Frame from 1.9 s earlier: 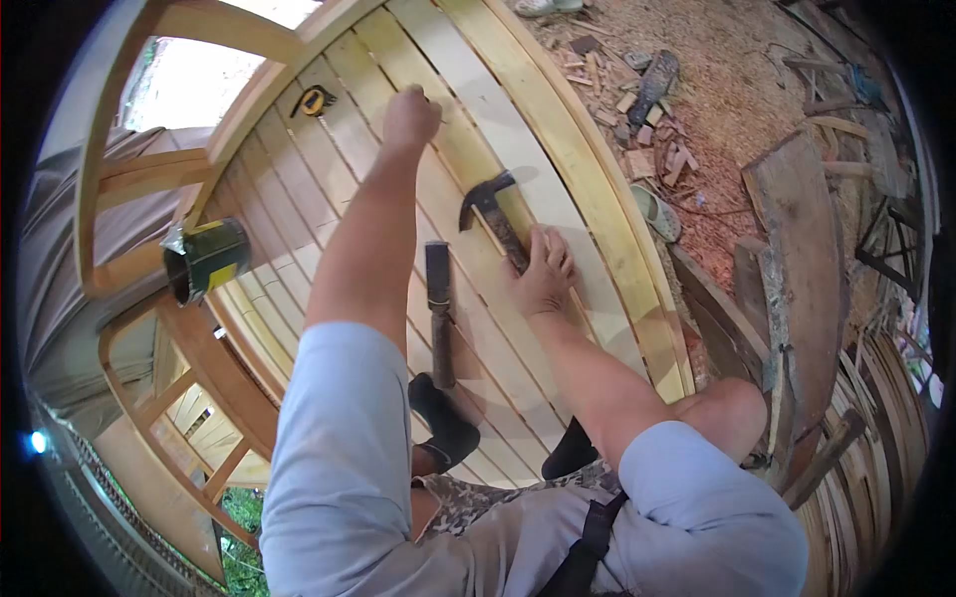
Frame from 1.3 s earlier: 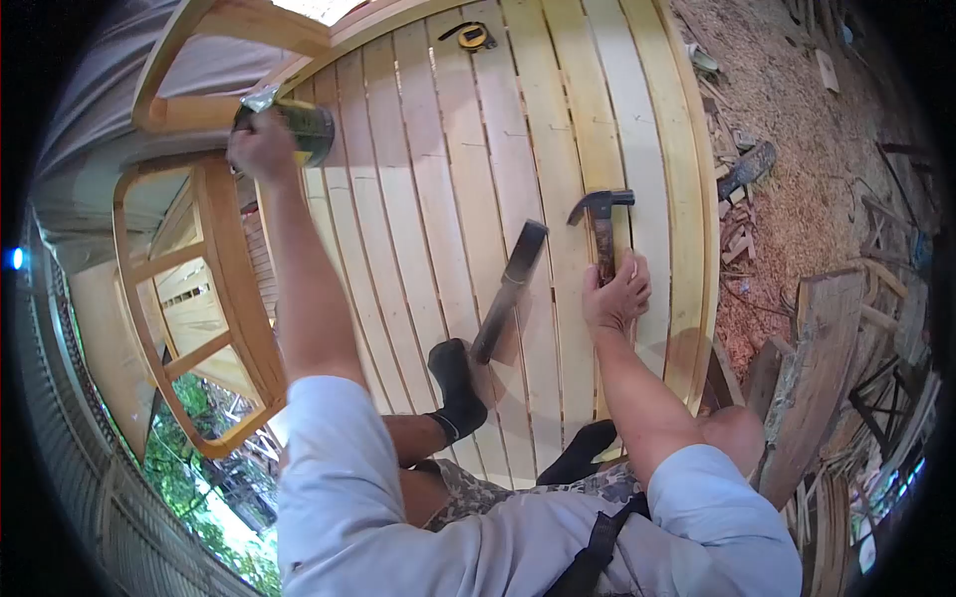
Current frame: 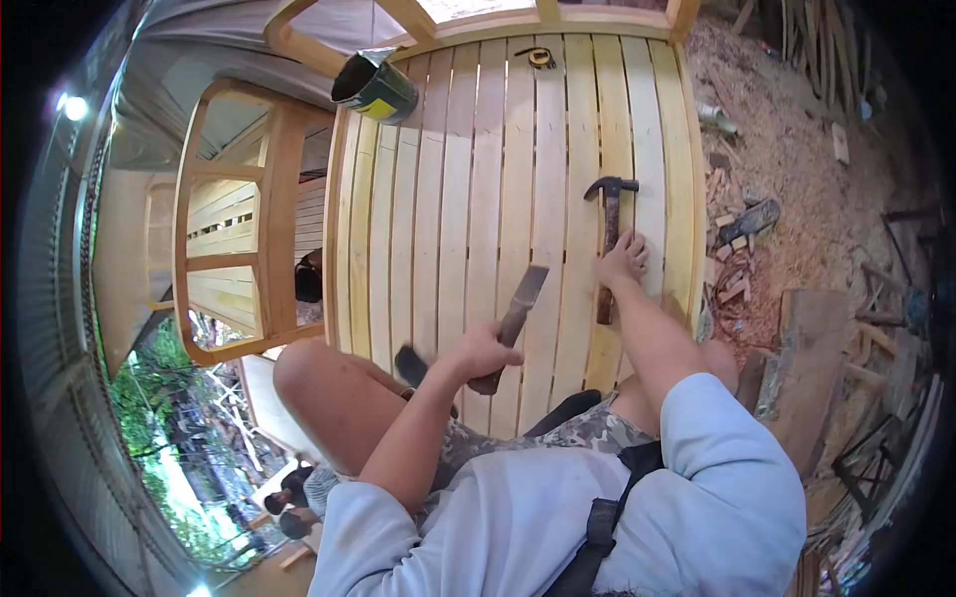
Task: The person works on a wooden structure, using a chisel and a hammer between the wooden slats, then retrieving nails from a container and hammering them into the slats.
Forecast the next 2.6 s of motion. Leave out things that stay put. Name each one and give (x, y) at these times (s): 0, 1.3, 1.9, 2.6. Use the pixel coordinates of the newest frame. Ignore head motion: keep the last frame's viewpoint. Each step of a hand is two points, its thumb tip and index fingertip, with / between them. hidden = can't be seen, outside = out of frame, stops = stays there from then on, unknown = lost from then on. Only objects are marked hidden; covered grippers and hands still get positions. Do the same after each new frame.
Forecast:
claw hammer with wooden handle: (611, 227) (377, 260) (364, 264) (349, 200)
flat-bladed chisel with dark handle: (515, 318) (408, 243) (406, 246) (368, 249)
left hand: (516, 356)/(503, 350) (396, 253)/(397, 254) (376, 261)/(377, 263) (346, 271)/(349, 271)
right hand: (599, 251)/(634, 230) (440, 261)/(454, 251) (435, 252)/(445, 242) (427, 212)/(443, 214)

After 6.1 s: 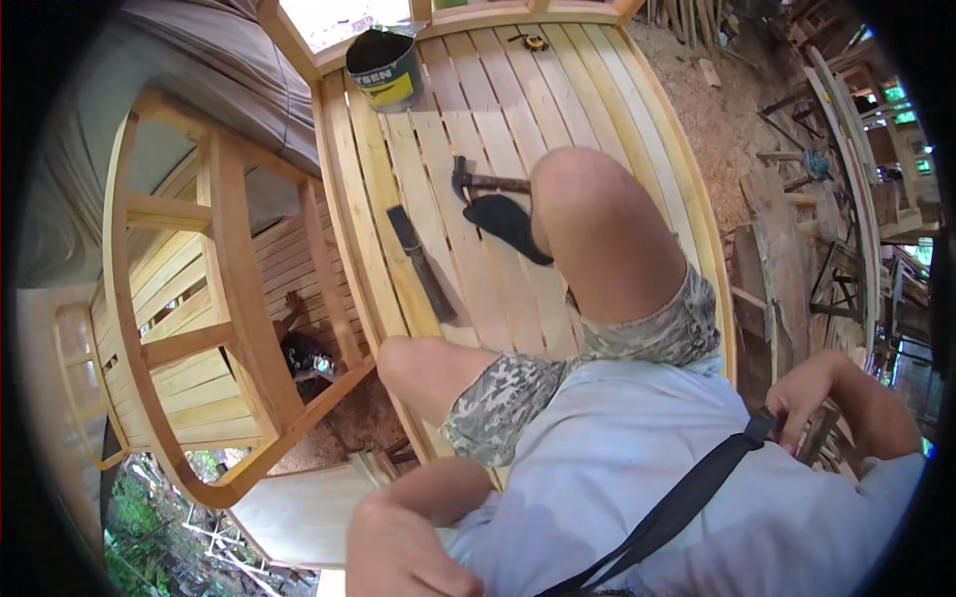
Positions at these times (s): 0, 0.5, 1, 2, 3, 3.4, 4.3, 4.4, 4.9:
claw hammer with wooden handle: (493, 182) (493, 182) (472, 175) (399, 100) (356, 114) (375, 102) (388, 137) (389, 135) (431, 120)
flat-bladed chisel with dark handle: (420, 261) (420, 261) (400, 250) (370, 201) (373, 202) (373, 203) (371, 201) (371, 199) (373, 213)
left hand: outside (374, 275)/(375, 269) (421, 275)/(420, 292) (390, 224)/(386, 237) (391, 225)/(391, 236) (391, 225)/(388, 238) (393, 225)/(388, 239) (393, 224)/(388, 238) (396, 239)/(395, 254)
right hand: (783, 457)/(776, 451) (629, 182)/(634, 178) (528, 190)/(528, 179) (456, 140)/(456, 138) (404, 131)/(415, 143) (416, 128)/(425, 142) (427, 155)/(443, 161) (429, 156)/(440, 158) (459, 149)/(469, 168)

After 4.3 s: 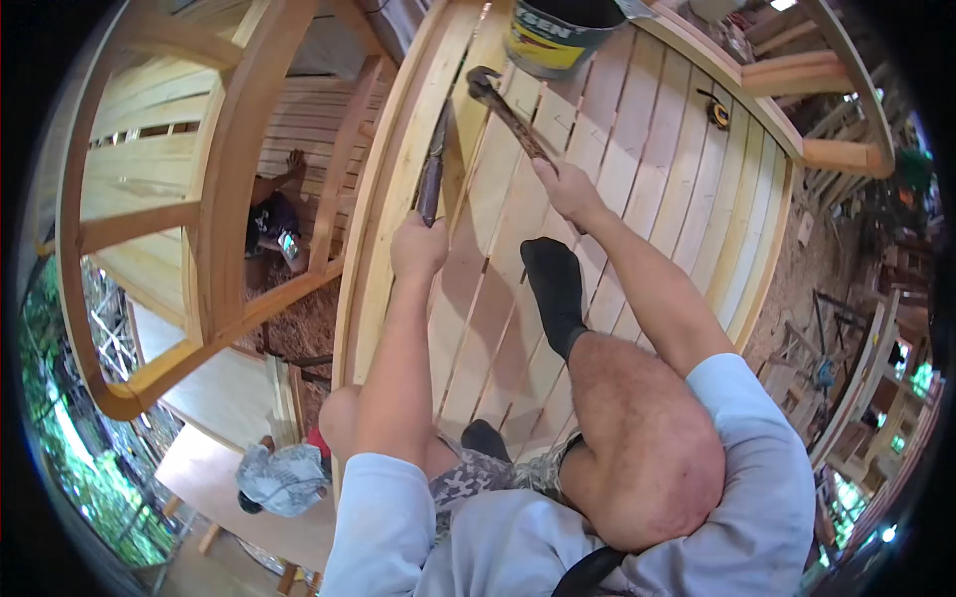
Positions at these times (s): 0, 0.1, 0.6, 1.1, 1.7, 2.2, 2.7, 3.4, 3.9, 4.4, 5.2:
claw hammer with wooden handle: (512, 121) (517, 122) (585, 152) (594, 122) (587, 160) (555, 117) (579, 119) (589, 198) (610, 245) (673, 163) (590, 142)
flat-bladed chisel with dark handle: (433, 167) (435, 164) (428, 191) (469, 192) (482, 183) (481, 184) (476, 189) (519, 203) (529, 188) stops
left hand: (441, 220)/(425, 228) (442, 220)/(425, 229) (435, 248)/(422, 263) (472, 248)/(458, 266) (495, 234)/(478, 247) (491, 234)/(478, 246) (485, 243)/(472, 257) (508, 242)/(503, 273) (543, 246)/(524, 255) stops
right hand: (538, 165)/(548, 180) (541, 172)/(548, 176) (580, 191)/(572, 217) (597, 150)/(591, 179) (593, 225)/(595, 238) (573, 170)/(578, 180) (578, 179)/(575, 195) (589, 241)/(592, 254) (601, 290)/(604, 305) (651, 220)/(632, 230) (591, 192)/(593, 204)

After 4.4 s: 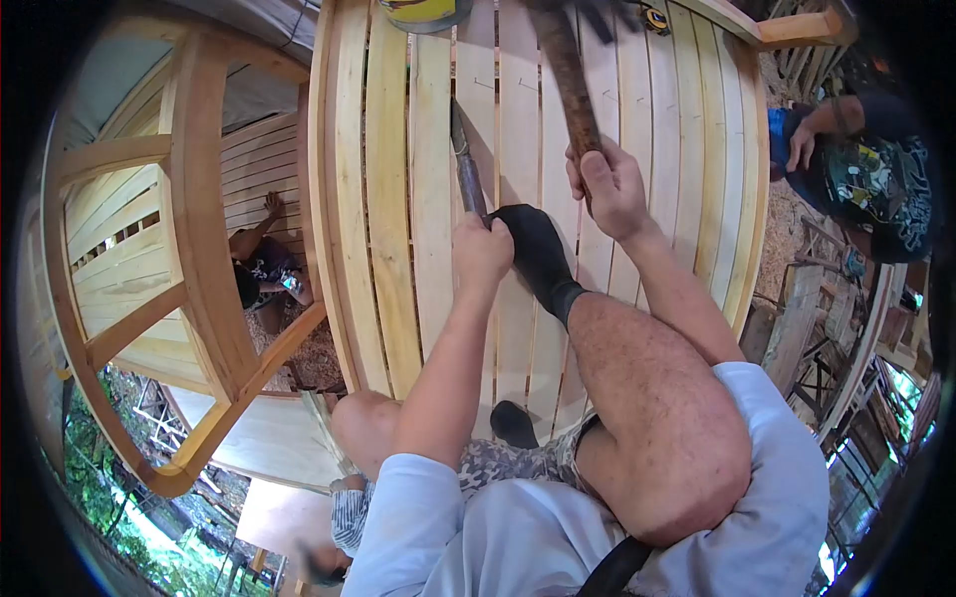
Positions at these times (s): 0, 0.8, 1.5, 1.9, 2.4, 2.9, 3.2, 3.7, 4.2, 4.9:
claw hammer with wooden handle: (571, 82) (494, 94) (594, 213) (595, 211) (649, 113) (642, 91) (558, 98) (582, 106) (672, 292) (659, 329)
flat-bladed chisel with dark handle: (466, 164) (465, 164) (485, 208) (518, 180) (505, 199) (499, 207) (499, 214) (498, 227) (507, 233) (541, 192)
left hand: (495, 217)/(483, 230) (495, 219)/(485, 229) (511, 264)/(506, 283) (530, 233)/(524, 252) (521, 244)/(517, 262) (513, 260)/(505, 277) (514, 262)/(508, 279) (510, 276)/(504, 291) (523, 278)/(518, 292) (553, 249)/(544, 252)
right hand: (583, 154)/(572, 172) (523, 144)/(535, 155) (596, 258)/(601, 268) (598, 260)/(601, 261) (641, 179)/(617, 192) (628, 146)/(599, 153) (578, 139)/(578, 164) (583, 146)/(581, 162) (674, 324)/(664, 347) (650, 367)/(647, 374)

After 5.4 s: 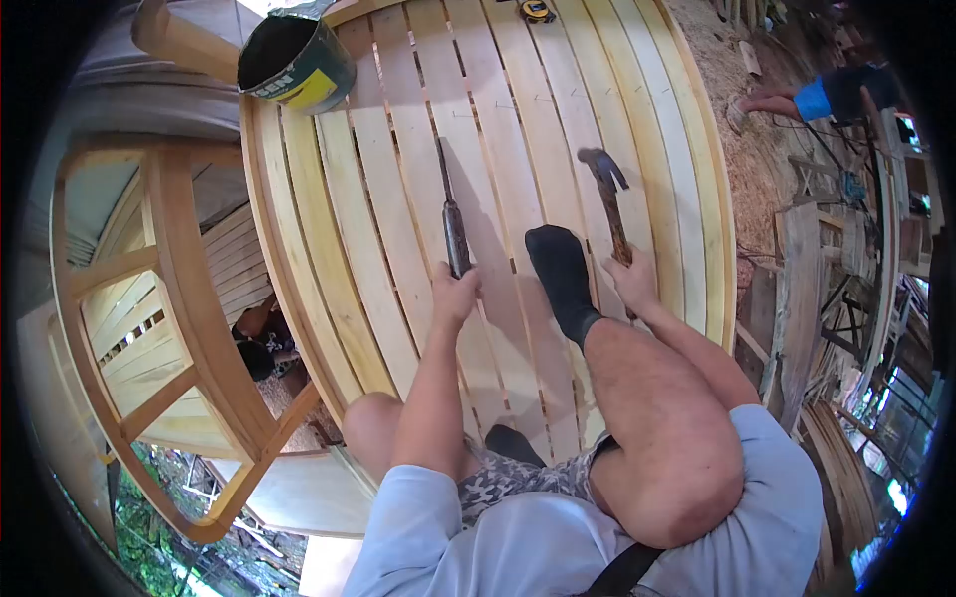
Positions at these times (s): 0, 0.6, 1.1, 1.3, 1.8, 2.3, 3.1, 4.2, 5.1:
claw hammer with wooden handle: (612, 209) (577, 191) (568, 146) (550, 134) (568, 168) (530, 100) (479, 120) (600, 209) (573, 98)
flat-bladed chisel with dark handle: (451, 212) (455, 218) (456, 218) (454, 214) (465, 197) (467, 195) (463, 191) (504, 200) (505, 213)
left hand: (474, 272)/(466, 270) (486, 268)/(476, 272) (488, 275)/(476, 273) (487, 272)/(474, 272) (508, 245)/(496, 246) (507, 243)/(500, 247) (505, 241)/(496, 249) (536, 266)/(526, 268) (539, 263)/(526, 263)
right hand: (607, 262)/(614, 258) (576, 250)/(583, 244) (584, 211)/(590, 203) (565, 207)/(568, 199) (570, 233)/(573, 228) (544, 167)/(540, 173) (505, 155)/(519, 169) (612, 247)/(609, 268) (564, 155)/(561, 167)

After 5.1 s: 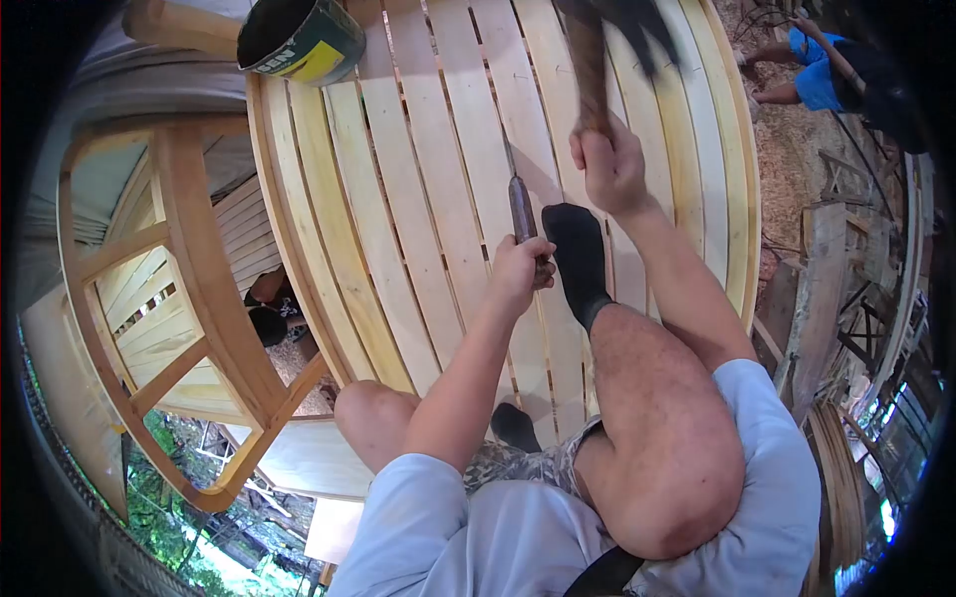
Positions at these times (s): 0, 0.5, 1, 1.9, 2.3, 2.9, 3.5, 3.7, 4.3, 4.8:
claw hammer with wooden handle: (592, 72) (568, 114) (638, 100) (674, 212) (733, 258) stops
flat-bladed chisel with dark handle: (517, 190) (521, 205) (528, 230) (571, 269) (539, 233) (533, 212) stops
left hand: (550, 244)/(537, 243) (552, 262)/(539, 258) (549, 292)/(541, 287) (589, 342)/(581, 337) (560, 296)/(543, 295) (561, 245)/(512, 250) (554, 258)/(502, 259) (552, 259)/(494, 252) (546, 262)/(487, 253) (551, 253)/(502, 257)
right hand: (579, 133)/(577, 145) (572, 151)/(574, 163) (641, 159)/(632, 176) (679, 251)/(678, 257) (716, 285)/(725, 288) (712, 284)/(730, 279) (714, 293)/(733, 283) stops

